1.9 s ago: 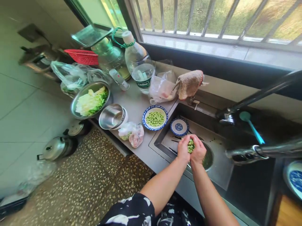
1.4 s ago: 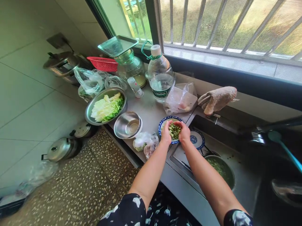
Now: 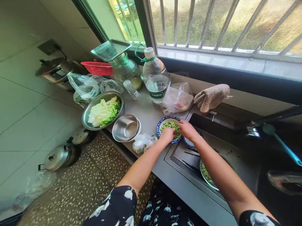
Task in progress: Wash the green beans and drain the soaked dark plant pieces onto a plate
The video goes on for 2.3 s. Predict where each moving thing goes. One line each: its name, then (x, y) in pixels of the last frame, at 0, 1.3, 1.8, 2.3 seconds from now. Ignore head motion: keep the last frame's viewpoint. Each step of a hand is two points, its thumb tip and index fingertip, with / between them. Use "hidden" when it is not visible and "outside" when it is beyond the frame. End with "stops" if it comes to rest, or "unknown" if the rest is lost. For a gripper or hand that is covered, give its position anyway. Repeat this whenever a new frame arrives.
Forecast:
left hand: (173, 136)/(175, 134) (167, 129)/(167, 128) (171, 133)/(173, 132) (169, 132)/(170, 133)
right hand: (180, 128)/(177, 128) (174, 132)/(174, 134) stops

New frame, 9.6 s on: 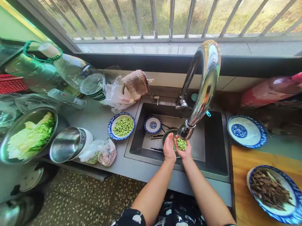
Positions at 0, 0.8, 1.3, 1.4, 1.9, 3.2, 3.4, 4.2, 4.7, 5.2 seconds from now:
handful of green beans: (182, 144) (188, 143) (187, 144) (187, 144) (188, 143) (187, 144) (187, 144) (188, 145) (195, 146) (189, 147)
left hand: (169, 139)/(172, 134) (187, 146)/(186, 143) (184, 144)/(184, 145) (182, 142)/(181, 143) (186, 152)/(189, 149) (181, 146)/(183, 146) (183, 146)/(184, 147) (182, 145)/(182, 145) (180, 140)/(181, 141) (173, 136)/(176, 139)
right hand: (184, 138)/(181, 136) (190, 137)/(188, 136) (189, 138)/(188, 136) (190, 138)/(188, 136) (192, 138)/(191, 136) (192, 137)/(189, 136) (191, 137)/(189, 135) (192, 138)/(190, 136) (199, 141)/(197, 138) (191, 141)/(189, 139)

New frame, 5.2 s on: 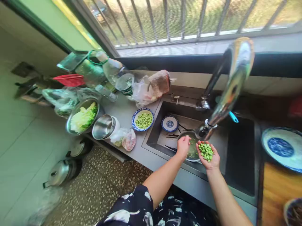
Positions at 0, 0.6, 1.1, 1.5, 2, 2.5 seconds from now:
handful of green beans: (206, 151) (139, 120) hidden hidden hidden hidden
left hand: (189, 136)/(191, 139) (149, 134)/(151, 135) (154, 136)/(155, 136) (139, 125)/(141, 123) (140, 123)/(140, 124) (136, 122)/(138, 121)
right hand: (209, 145)/(207, 142) (141, 113)/(139, 113) (147, 109)/(145, 111) (145, 122)/(144, 121) (144, 119)/(144, 120) (144, 116)/(145, 117)

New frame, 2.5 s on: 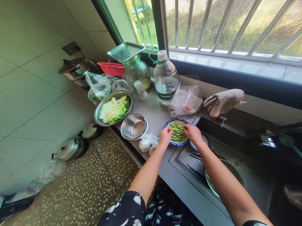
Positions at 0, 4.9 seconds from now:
left hand: (172, 132)/(172, 131) (239, 181)/(239, 180)
right hand: (183, 129)/(182, 130) (230, 174)/(229, 174)

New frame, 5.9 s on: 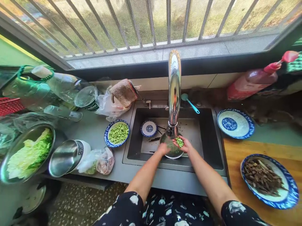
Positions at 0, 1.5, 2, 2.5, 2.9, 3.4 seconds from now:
left hand: (166, 141)/(169, 143) (175, 138)/(175, 135) (177, 145)/(178, 139) (174, 139)/(174, 139) (170, 138)/(171, 137) (173, 140)/(175, 138)

